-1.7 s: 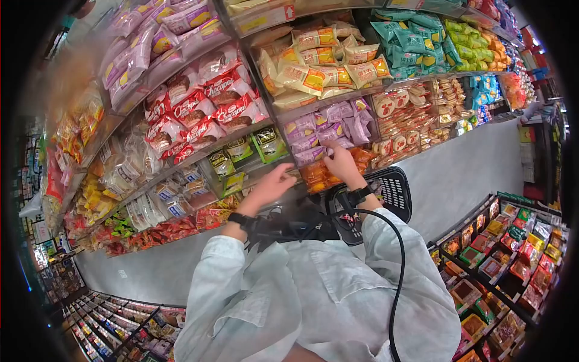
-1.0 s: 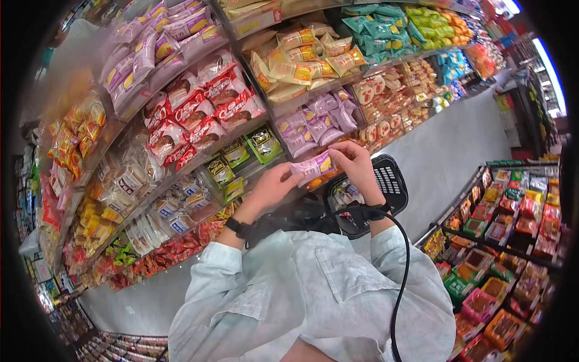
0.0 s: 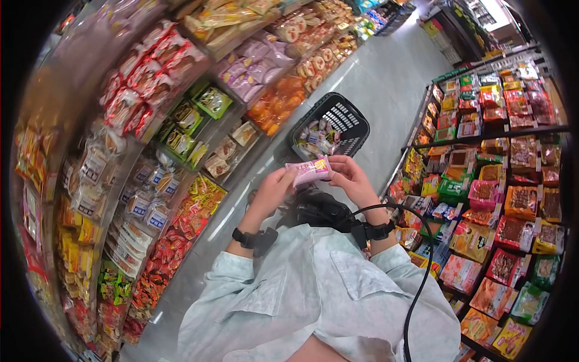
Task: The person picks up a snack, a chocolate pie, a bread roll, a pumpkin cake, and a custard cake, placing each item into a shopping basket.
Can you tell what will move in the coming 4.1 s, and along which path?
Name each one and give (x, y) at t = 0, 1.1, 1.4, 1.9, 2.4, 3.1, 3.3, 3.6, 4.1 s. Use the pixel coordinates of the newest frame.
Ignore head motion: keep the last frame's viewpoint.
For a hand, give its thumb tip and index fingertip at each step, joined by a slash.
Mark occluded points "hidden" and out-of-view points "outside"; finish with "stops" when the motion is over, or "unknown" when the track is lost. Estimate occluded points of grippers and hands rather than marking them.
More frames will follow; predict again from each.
red Chocopie packet: (182, 62) (182, 62) (182, 62) (182, 62) (182, 62) (180, 62) (180, 61) (196, 60) (235, 154)
left hand: (293, 169)/(298, 179) (329, 170)/(323, 166) (305, 187)/(300, 181) (222, 223)/(223, 218) (213, 222)/(215, 219) (190, 77)/(167, 76) (193, 71)/(171, 74) (199, 80)/(178, 69) (228, 174)/(216, 154)
right hand: (330, 174)/(329, 160) (376, 145)/(372, 143) (355, 154)/(352, 151) (292, 182)/(289, 178) (247, 162)/(243, 159) (198, 64)/(192, 45) (196, 63)/(194, 41) (199, 66)/(197, 49) (242, 159)/(240, 150)

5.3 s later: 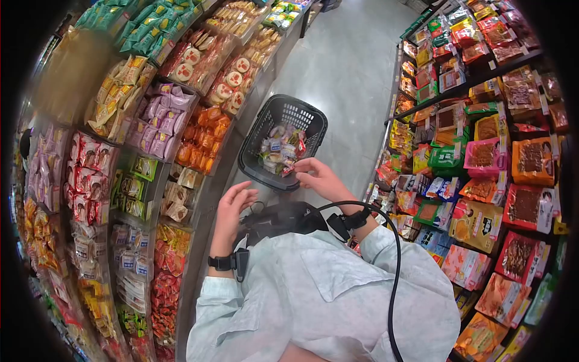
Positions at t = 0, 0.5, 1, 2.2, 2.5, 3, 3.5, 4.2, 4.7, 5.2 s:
red Chocopie packet: (95, 186) (95, 186) (95, 186) (94, 190) (95, 192) (114, 231) (167, 270) (253, 185) hidden hidden
left hand: (244, 190)/(249, 183) (202, 227)/(207, 220) (174, 269)/(178, 265) (99, 203)/(95, 202) (95, 200)/(91, 200) (112, 234)/(109, 231) (167, 278)/(164, 269) (244, 221)/(235, 199) (249, 218)/(249, 209) (208, 260)/(209, 252)
right hand: (298, 175)/(296, 165) (250, 196)/(246, 191) (188, 240)/(186, 235) (96, 186)/(89, 174) (96, 186)/(88, 179) (112, 232)/(112, 223) (168, 280)/(165, 268) (282, 189)/(282, 172) (284, 185)/(281, 182) (229, 223)/(227, 219)

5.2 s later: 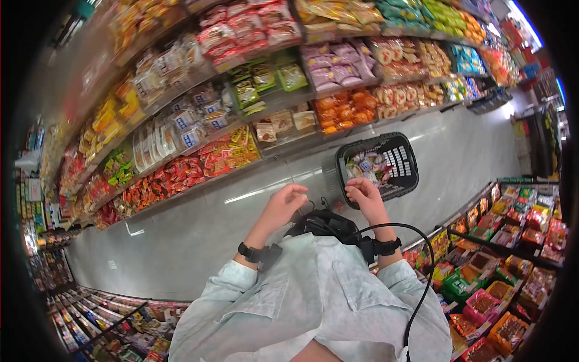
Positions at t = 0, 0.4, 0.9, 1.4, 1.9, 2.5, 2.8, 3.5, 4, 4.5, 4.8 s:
clear-wrapped pale bread roll: (150, 87) (150, 87) (150, 87) (150, 87) (148, 85) (155, 128) (182, 146) (322, 251) (381, 225) hidden hidden
left hand: (303, 198)/(305, 192) (224, 192)/(228, 187) (182, 160)/(185, 155) (150, 99)/(137, 99) (146, 97)/(133, 95) (146, 139)/(150, 126) (168, 154)/(178, 145) (308, 257)/(316, 246) (375, 228)/(380, 220) (396, 187)/(395, 187) (380, 205)/(378, 202)
right hand: (349, 189)/(347, 184) (273, 163)/(272, 158) (198, 103)/(197, 99) (173, 86)/(168, 81) (150, 103)/(155, 82) (152, 136)/(153, 119) (177, 159)/(185, 149) (338, 277)/(339, 268) (389, 262)/(396, 252) (427, 223)/(426, 216) (426, 223)/(424, 217)

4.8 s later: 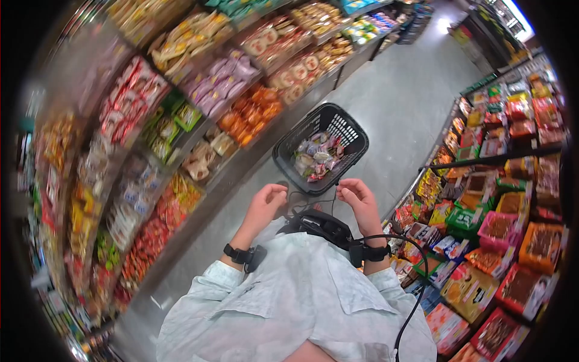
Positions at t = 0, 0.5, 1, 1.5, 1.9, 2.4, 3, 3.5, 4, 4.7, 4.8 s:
clear-wrapped brown bread roll: (99, 158) (99, 158) (99, 158) (99, 158) (99, 158) (99, 158) (99, 158) (98, 161) (98, 184) (142, 214) (150, 218)
left hand: (284, 194)/(286, 191) (269, 249)/(269, 245) (220, 289)/(221, 285) (198, 293)/(199, 289) (166, 268)/(167, 264) (154, 230)/(155, 226) (106, 195)/(101, 187) (97, 178)/(91, 173) (93, 194)/(88, 194) (129, 211)/(132, 213) (133, 210)/(138, 214)
right hand: (345, 190)/(341, 183) (307, 219)/(303, 214) (229, 265)/(227, 260) (185, 272)/(183, 268) (150, 227)/(149, 225) (151, 197)/(152, 195) (109, 185)/(106, 168) (101, 179)/(98, 157) (102, 197)/(94, 184) (137, 207)/(139, 201) (147, 211)/(149, 205)

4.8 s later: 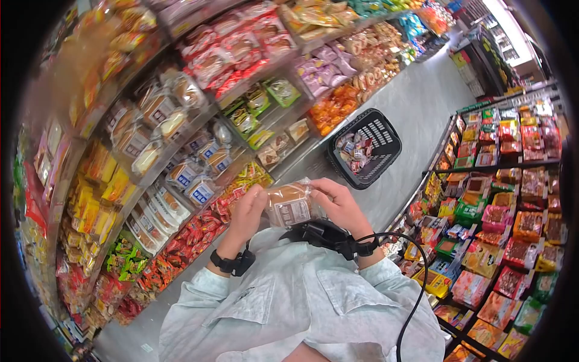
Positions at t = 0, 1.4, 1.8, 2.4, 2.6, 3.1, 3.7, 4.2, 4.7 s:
left hand: (265, 193)/(263, 200) (416, 149)/(414, 155) (406, 155)/(403, 159) (364, 234)/(362, 233) (352, 252)/(348, 249) (250, 297)/(248, 292) (223, 284)/(223, 280) (195, 239)/(195, 235) (201, 226)/(199, 221)
right hand: (314, 193)/(307, 185) (436, 177)/(435, 171) (436, 176)/(433, 170) (401, 216)/(397, 211) (382, 228)/(377, 223) (292, 269)/(288, 262) (228, 225)/(216, 214) (207, 141)/(191, 112) (202, 137)/(191, 107)

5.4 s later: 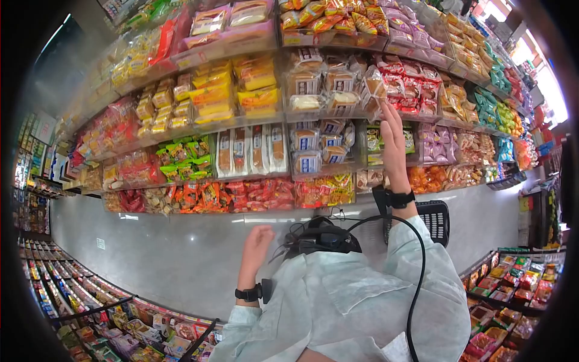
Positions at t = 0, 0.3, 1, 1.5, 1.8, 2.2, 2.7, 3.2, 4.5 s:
clear-wrapped brown bread roll: (374, 89) (323, 210) (406, 276) (465, 274) hidden hidden hidden hidden hidden
left hand: (271, 234)/(271, 228) (287, 249)/(281, 231) (395, 279)/(395, 270) (454, 288)/(456, 271) (443, 286)/(443, 278) (410, 284)/(408, 280) (316, 279)/(318, 273) (242, 274)/(246, 270) (195, 122)/(189, 109)
right hand: (381, 123)/(383, 105) (362, 226)/(352, 213) (417, 293)/(424, 274) (464, 295)/(469, 286) (459, 296)/(460, 290) (443, 281)/(443, 275) (380, 271)/(379, 264) (301, 233)/(298, 227) (215, 116)/(220, 101)

